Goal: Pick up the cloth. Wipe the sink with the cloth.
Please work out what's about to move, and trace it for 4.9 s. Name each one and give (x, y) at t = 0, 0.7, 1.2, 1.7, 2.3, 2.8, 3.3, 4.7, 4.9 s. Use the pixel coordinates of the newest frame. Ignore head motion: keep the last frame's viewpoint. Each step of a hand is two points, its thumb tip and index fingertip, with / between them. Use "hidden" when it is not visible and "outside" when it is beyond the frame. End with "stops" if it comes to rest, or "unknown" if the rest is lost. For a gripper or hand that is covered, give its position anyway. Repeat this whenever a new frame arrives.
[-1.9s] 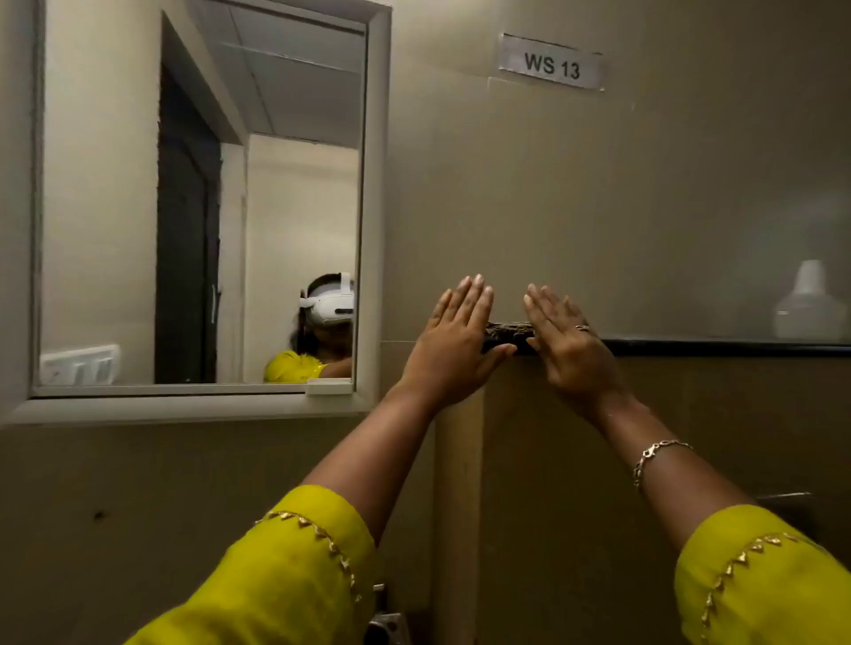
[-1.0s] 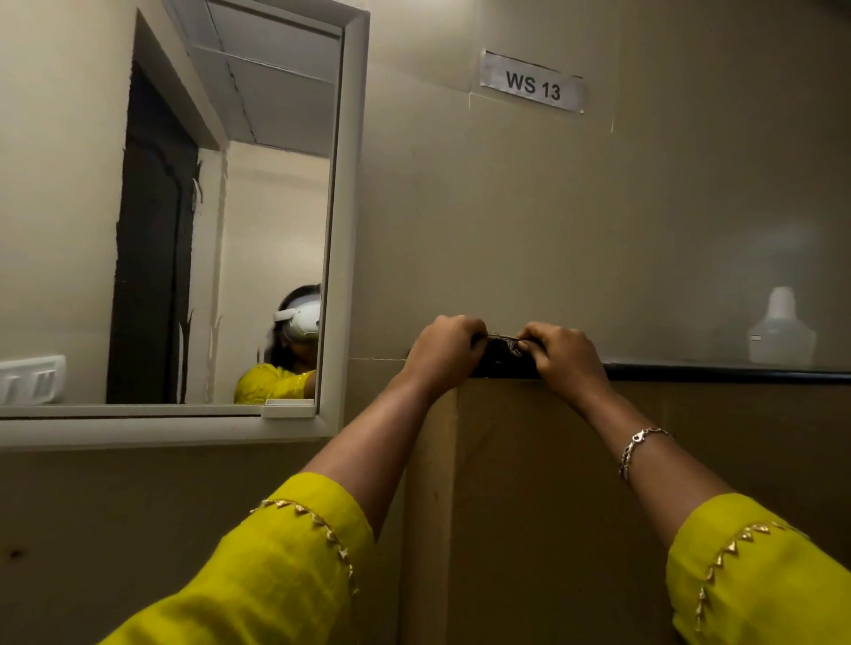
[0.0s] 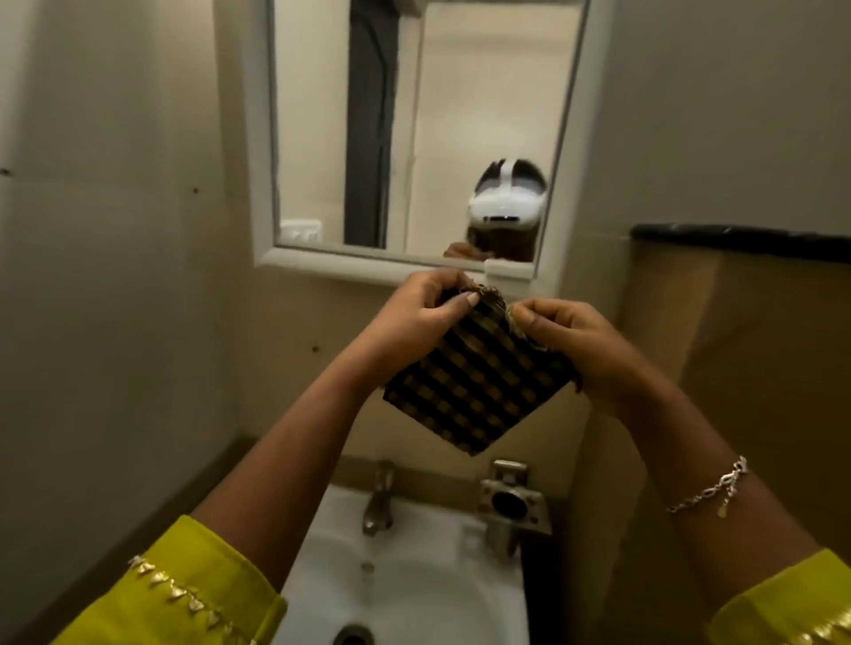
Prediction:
dark checkered cloth: (479, 372) (328, 620) (322, 506) (340, 513) (341, 506) (338, 507) (290, 492) (346, 515) (327, 506)
left hand: (478, 292)/(487, 304) (214, 542)/(211, 547) outside/(166, 612) (199, 625)/(177, 579) (192, 630)/(177, 585) (194, 618)/(176, 574) (195, 613)/(174, 568) (212, 617)/(166, 585) (207, 620)/(166, 585)
right hand: (508, 314)/(492, 328) (329, 589)/(320, 594) (324, 490)/(321, 490) (315, 516)/(334, 486) (311, 504)/(336, 504) (312, 505)/(330, 506) (264, 498)/(277, 492) (323, 545)/(336, 506) (300, 520)/(316, 490)

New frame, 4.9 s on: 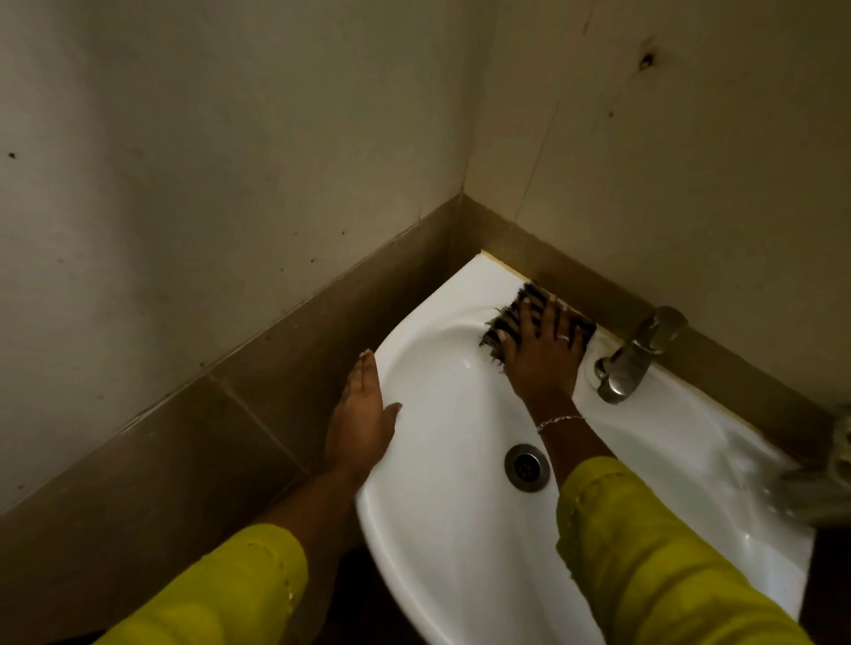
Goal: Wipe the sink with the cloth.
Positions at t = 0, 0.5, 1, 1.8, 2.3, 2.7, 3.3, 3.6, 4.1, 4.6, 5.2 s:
dark checkered cloth: (536, 326) (486, 293) (419, 318) (546, 333) (425, 321) (419, 332) (382, 388) (372, 431) (403, 538) (468, 617) outside
left hand: (397, 394)/(364, 345) (395, 393)/(364, 344) (398, 393)/(361, 345) (393, 397)/(359, 351) (394, 395)/(357, 349) (366, 372)/(352, 361) (321, 398)/(345, 389) (327, 399)/(357, 395) (398, 430)/(369, 412) (386, 441)/(351, 421) (400, 452)/(380, 395)
right hand: (503, 332)/(529, 303) (450, 296)/(470, 276) (390, 321)/(395, 310) (511, 333)/(547, 313) (392, 332)/(402, 299) (387, 315)/(425, 282) (344, 384)/(382, 329) (335, 420)/(368, 365) (368, 538)/(394, 461) outside/(446, 603) outside/(585, 644)

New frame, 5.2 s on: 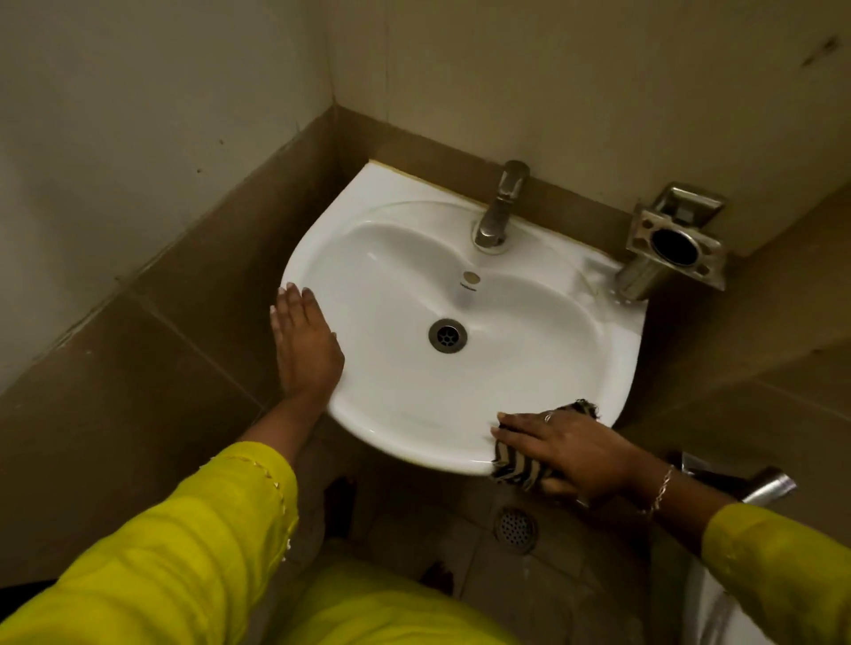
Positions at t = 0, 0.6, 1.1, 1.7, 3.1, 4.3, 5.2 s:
dark checkered cloth: (543, 446) (548, 435) (578, 406) (594, 375) (588, 273) (484, 266) (365, 230)
left hand: (328, 333)/(298, 289) (323, 332)/(302, 292) (321, 330)/(300, 291) (318, 332)/(277, 293) (333, 329)/(304, 288) (325, 332)/(305, 294) (319, 319)/(288, 284)
right hand: (527, 477)/(496, 421) (509, 427)/(556, 402) (546, 414)/(607, 387) (559, 378)/(609, 347) (564, 258)/(605, 251) (462, 305)/(469, 261) (333, 259)/(345, 217)

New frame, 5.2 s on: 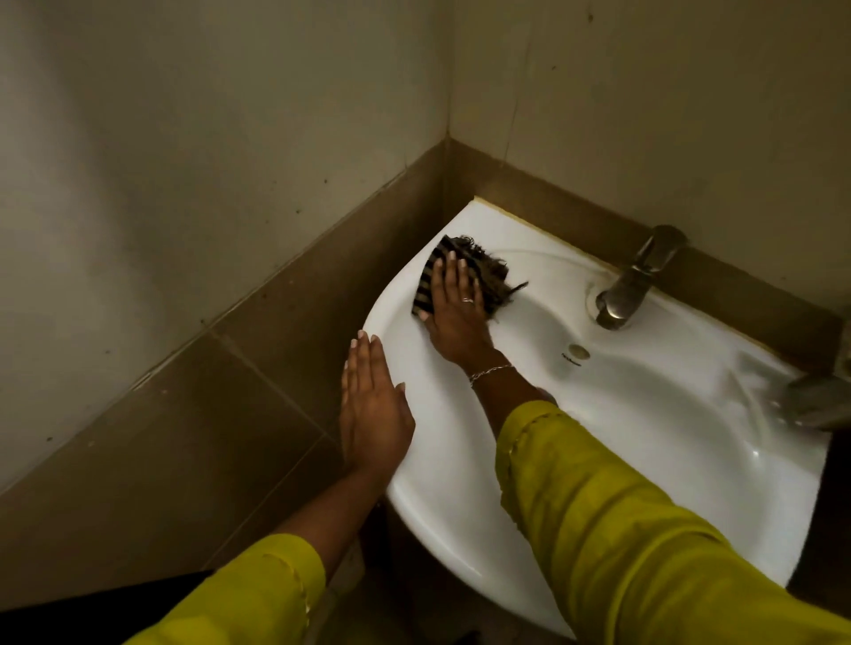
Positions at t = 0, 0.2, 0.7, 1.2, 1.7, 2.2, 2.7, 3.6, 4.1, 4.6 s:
dark checkered cloth: (461, 278) (436, 306) (417, 324) (400, 372) (427, 471) (501, 539) (673, 578) (588, 349) (638, 388) (669, 529)
left hand: (397, 379)/(370, 335) (415, 368)/(371, 334) (397, 366)/(365, 332) (385, 366)/(356, 334) (400, 364)/(366, 328) (426, 374)/(369, 335) stops
right hand: (421, 307)/(442, 261) (403, 336)/(418, 290) (385, 319)/(393, 285) (374, 384)/(361, 354) (404, 494)/(381, 448) (479, 560)/(451, 507) (663, 633)/(596, 566) (640, 393)/(604, 388) (651, 422)/(648, 413) (718, 516)/(708, 490)

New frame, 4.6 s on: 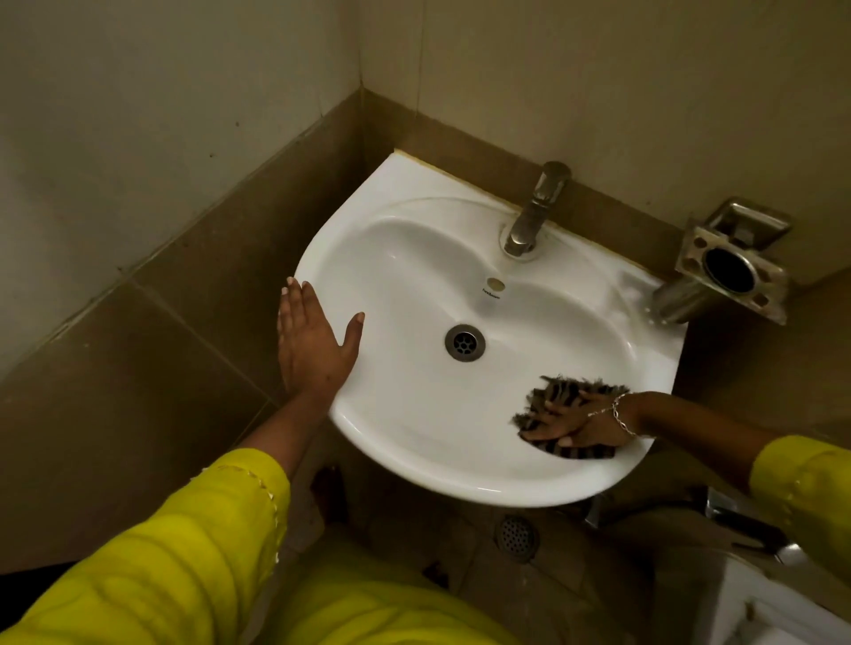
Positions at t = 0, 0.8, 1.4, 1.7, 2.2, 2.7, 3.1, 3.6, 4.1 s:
dark checkered cloth: (572, 418) (379, 388) (359, 274) (420, 253) (449, 279) (403, 284) (350, 303) (366, 386) (433, 424)
left hand: (358, 313)/(300, 282) (344, 298)/(299, 280) (346, 299)/(300, 279) stops
right hand: (605, 398)/(600, 383) (356, 395)/(347, 368) (339, 291)/(326, 255) (415, 272)/(389, 229) (446, 295)/(427, 259) (394, 308)/(388, 269) (334, 318)/(331, 281) (347, 382)/(327, 345) (422, 427)/(414, 394)

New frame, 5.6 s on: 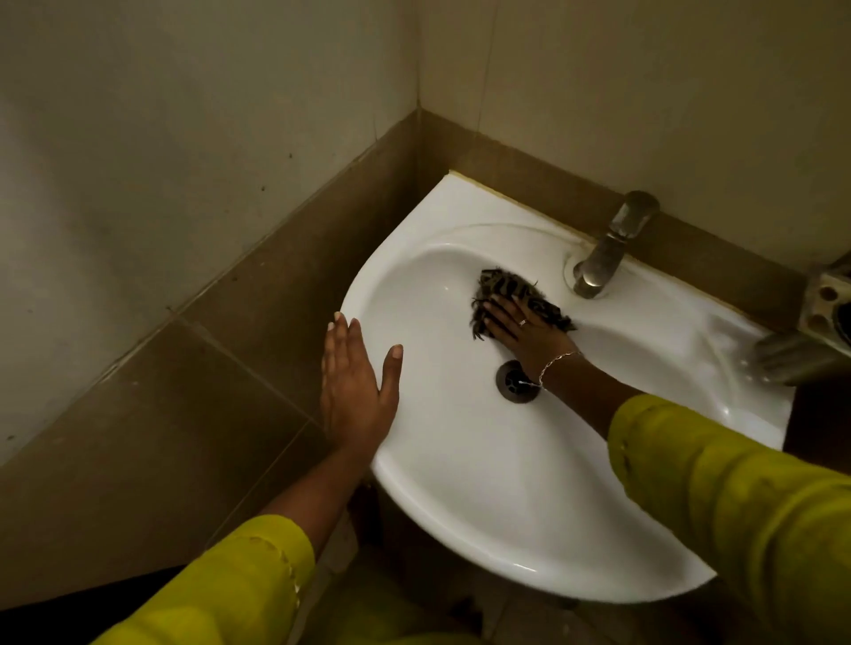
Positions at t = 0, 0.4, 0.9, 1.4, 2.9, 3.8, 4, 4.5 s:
dark checkered cloth: (516, 305) (466, 325) (421, 395) (475, 471) (519, 347) (460, 423) (492, 451) (594, 427)
right hand: (524, 349)/(495, 322) (432, 339)/(428, 307) (400, 412)/(387, 376) (491, 494)/(464, 465) (493, 364)/(481, 326) (440, 441)/(426, 403) (474, 465)/(457, 427) (562, 442)/(545, 403)

